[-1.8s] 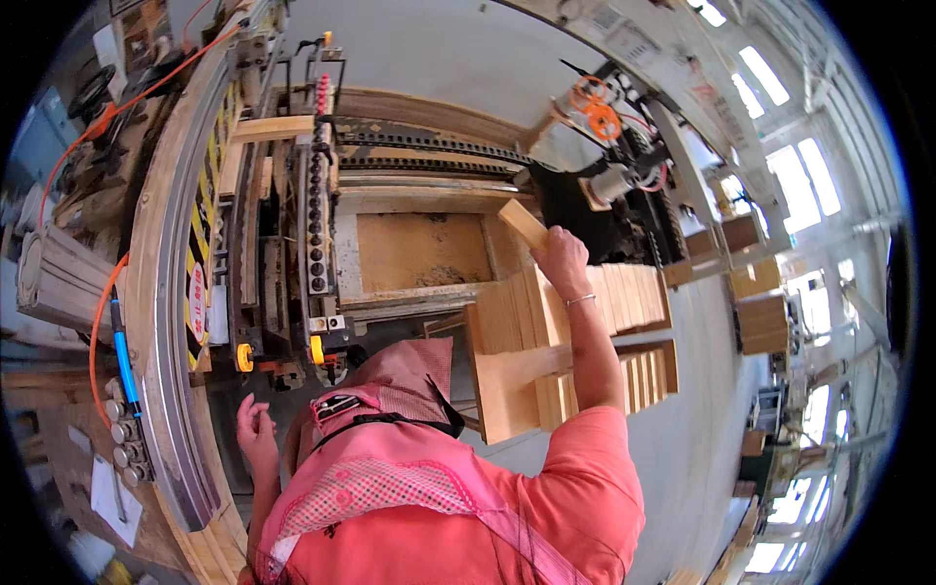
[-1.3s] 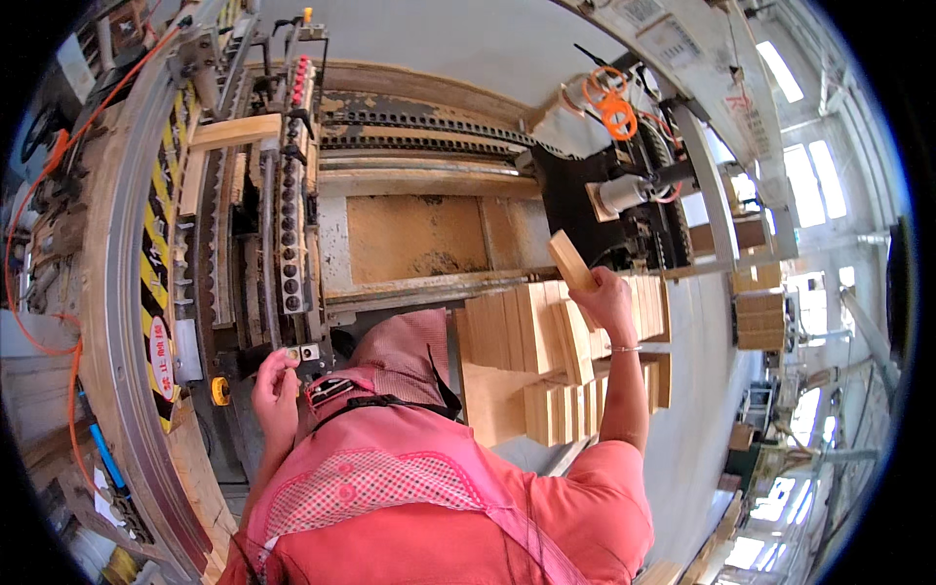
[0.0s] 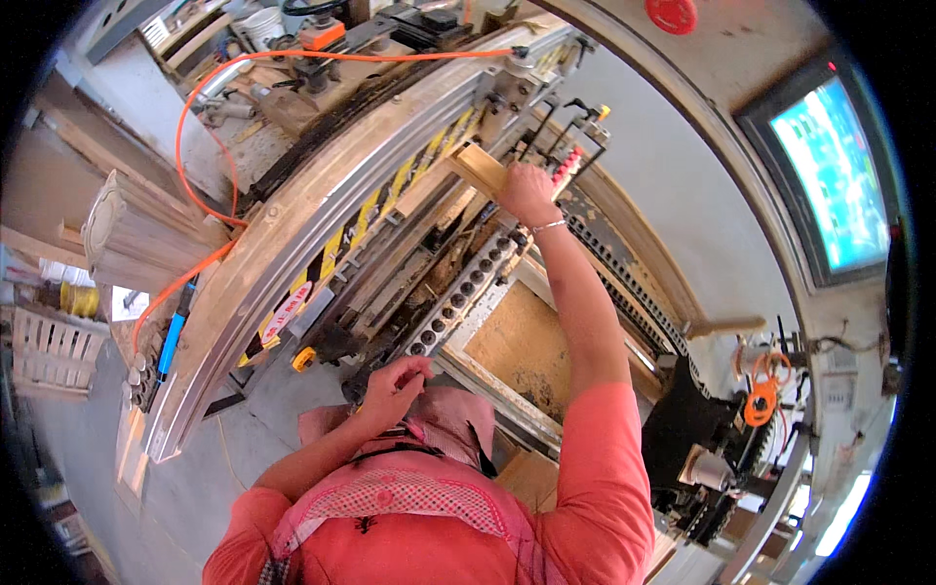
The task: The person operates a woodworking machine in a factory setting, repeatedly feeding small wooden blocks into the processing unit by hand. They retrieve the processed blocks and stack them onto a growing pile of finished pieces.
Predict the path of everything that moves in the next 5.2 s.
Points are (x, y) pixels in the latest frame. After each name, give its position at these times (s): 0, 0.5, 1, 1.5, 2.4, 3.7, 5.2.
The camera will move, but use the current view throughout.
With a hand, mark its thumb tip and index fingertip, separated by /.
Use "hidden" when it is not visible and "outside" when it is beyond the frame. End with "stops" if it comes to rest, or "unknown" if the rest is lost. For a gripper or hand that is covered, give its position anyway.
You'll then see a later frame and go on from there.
small wooden block: (474, 174) (488, 187) (426, 326) (404, 353) stops
small wooden block: (487, 168) (507, 184) (471, 264) (478, 173) (473, 170) stops
left hand: (420, 378)/(427, 363) (426, 346)/(427, 321) (432, 329)/(439, 308) (410, 355)/(419, 352) (401, 348)/(413, 343) stops
right hand: (499, 192)/(512, 184) (515, 219)/(529, 204) (489, 301)/(498, 277) (489, 195)/(501, 184) (477, 191)/(497, 185) (473, 184)/(494, 180) (478, 183)/(491, 183)

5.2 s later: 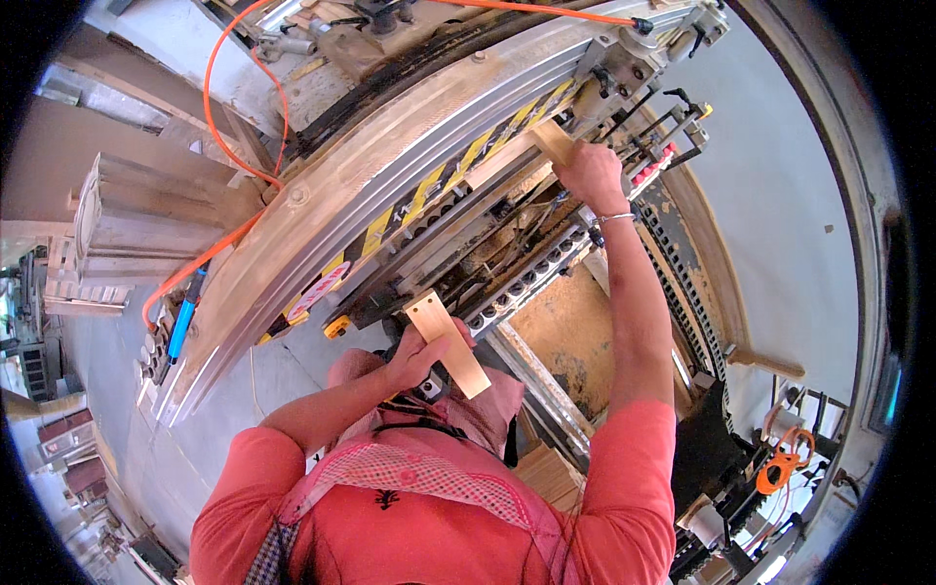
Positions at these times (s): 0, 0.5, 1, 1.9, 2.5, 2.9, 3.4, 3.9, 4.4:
left hand: (447, 338)/(462, 333) (447, 328)/(460, 335) (477, 351)/(482, 343) (469, 347)/(472, 343) (464, 343)/(467, 343) stops

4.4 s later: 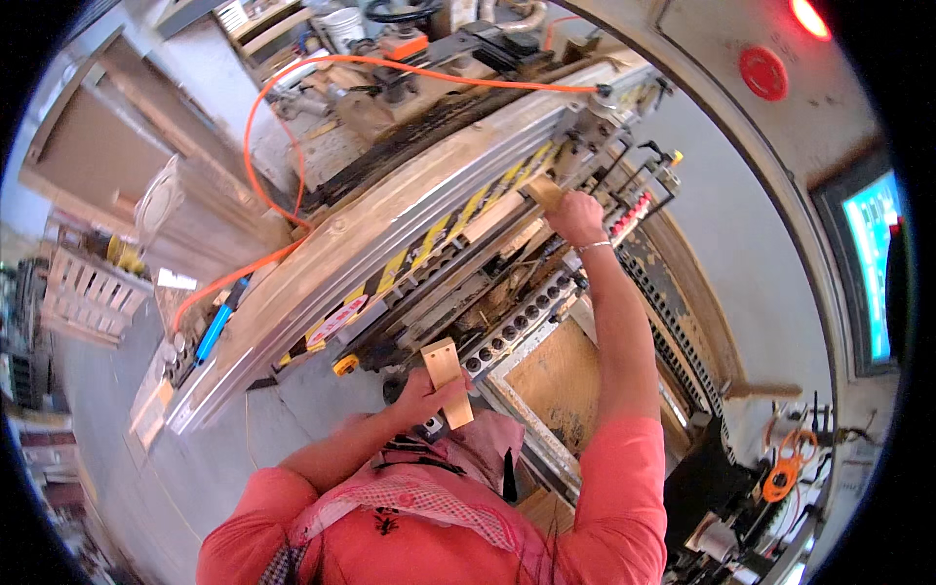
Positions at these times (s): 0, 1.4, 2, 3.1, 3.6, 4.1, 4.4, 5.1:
small wooden block: (448, 383) (246, 281) (262, 275) hidden hidden hidden hidden hidden
small wooden block: (546, 195) (550, 229) (550, 229) (550, 229) (550, 229) (550, 229) (545, 201) (506, 310)
small wooden block: hidden hidden hidden outside outside (623, 392) (564, 202) (530, 305)
left hand: (459, 384)/(464, 382) (241, 287)/(241, 274) (256, 277)/(251, 265) (322, 388)/(328, 380) (345, 402)/(354, 394) (378, 403)/(386, 394) (420, 405)/(427, 395) (507, 343)/(506, 318)
right hand: (548, 214)/(565, 209) (550, 358)/(560, 347) (526, 432)/(533, 426) (517, 521)/(522, 522) (580, 584)/outside (616, 414)/(640, 410) (571, 230)/(589, 220) (548, 338)/(554, 308)

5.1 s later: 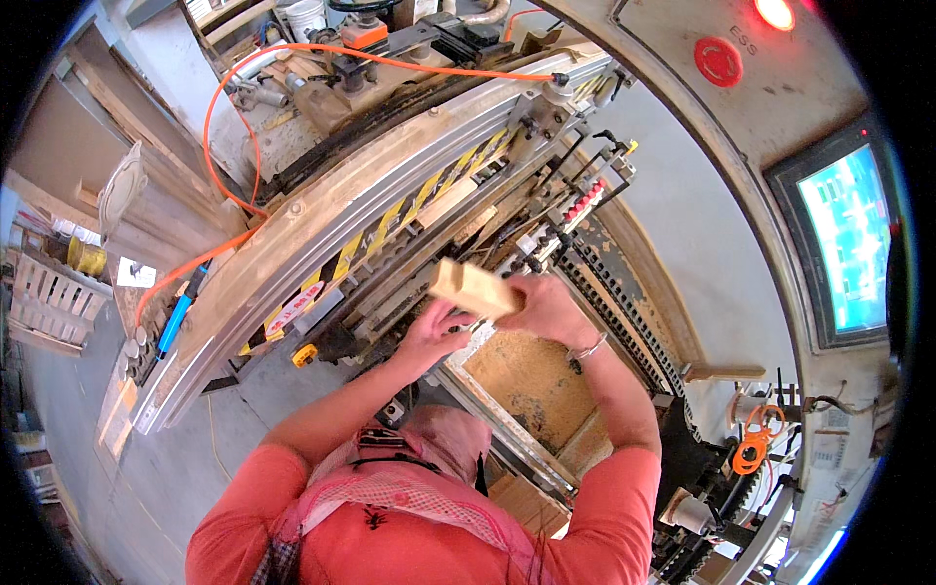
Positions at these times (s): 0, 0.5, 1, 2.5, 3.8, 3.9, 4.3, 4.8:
small wooden block: (462, 292) (429, 352) (406, 361) (407, 358) (271, 392) (256, 383) (194, 278) (211, 268)
small wooden block: (486, 288) (509, 193) (509, 192) (501, 180) (509, 183) (513, 182) hidden hidden
left hand: (464, 327)/(463, 302) (422, 335)/(433, 327) (418, 360)/(423, 358) (411, 353)/(418, 355) (251, 379)/(250, 368) (211, 361)/(214, 352) (188, 278)/(194, 273) (202, 272)/(201, 266)
right hand: (505, 321)/(510, 291) (520, 228)/(537, 214) (514, 218)/(533, 207) (504, 198)/(519, 196) (509, 194)/(531, 186) (512, 193)/(532, 183) (544, 196)/(549, 181) (555, 203)/(552, 180)

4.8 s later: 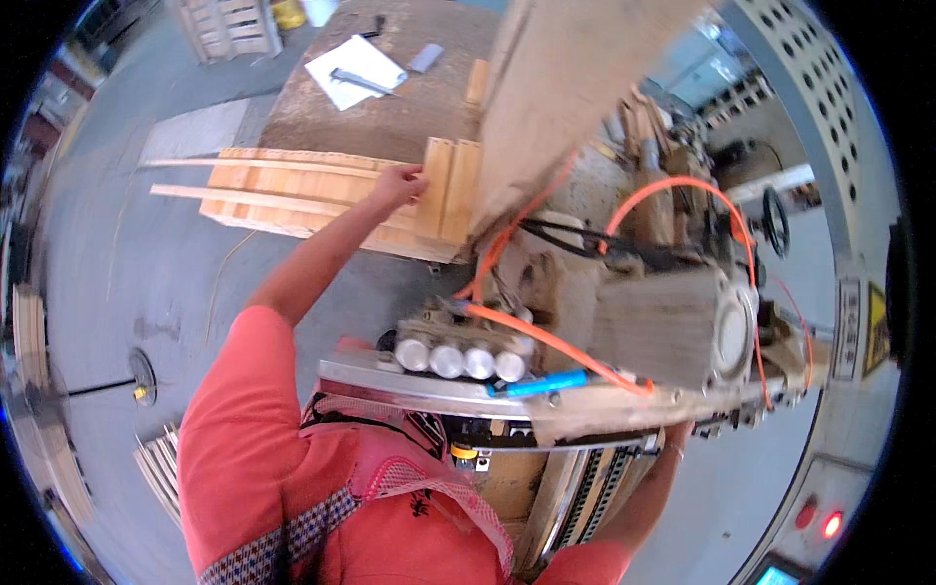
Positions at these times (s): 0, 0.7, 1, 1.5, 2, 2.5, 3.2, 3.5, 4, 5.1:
left hand: (425, 181)/(421, 169) (448, 392)/(452, 385) (531, 441)/(546, 423) (522, 439)/(541, 424) (522, 438)/(542, 423) (524, 437)/(542, 424) (522, 436)/(542, 421) (519, 435)/(539, 420) (521, 434)/(540, 419) (537, 423)/(556, 405)
right hand: (668, 400)/(682, 387) (658, 384)/(670, 387) (659, 382)/(670, 385) (657, 382)/(670, 385) (654, 383)/(668, 385) (655, 383)/(662, 386) (657, 381)/(662, 382) (659, 384)/(661, 382) (655, 380)/(659, 377) outside

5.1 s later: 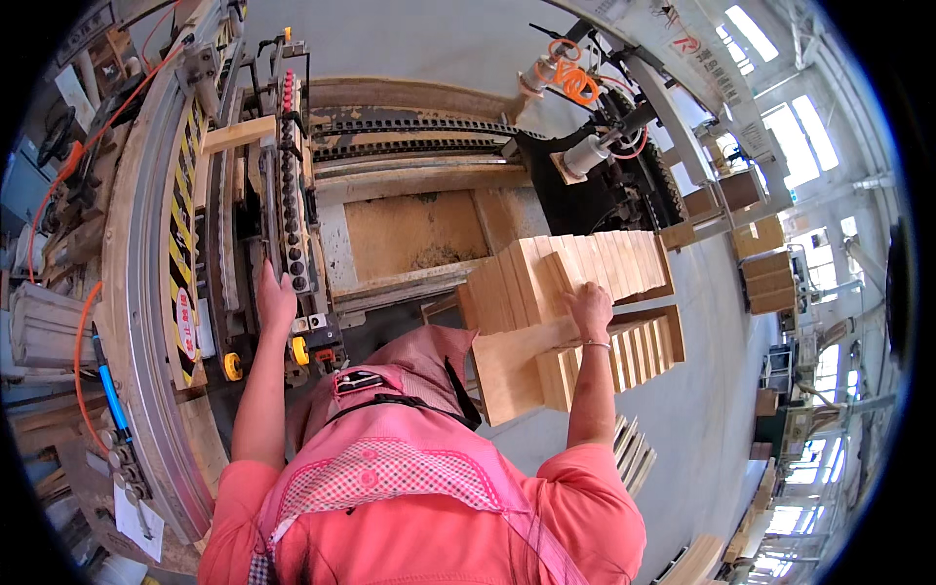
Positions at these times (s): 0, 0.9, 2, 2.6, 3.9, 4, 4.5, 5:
small wooden block: (238, 135) (238, 135) (238, 135) (224, 146) (274, 271) stops
small wooden block: (565, 278) (568, 277) (275, 141) (229, 135) (224, 145) stops
left hand: (284, 273)/(266, 258) (288, 274)/(269, 257) (290, 282)/(271, 268) (285, 266)/(265, 254) (280, 263)/(284, 262) stops
right hand: (567, 296)/(587, 289) (570, 291)/(582, 288) (296, 150)/(301, 129) (252, 143)/(254, 126) (237, 156)/(246, 137) (236, 155)/(247, 136) (246, 155)/(249, 138) (238, 153)/(243, 139)

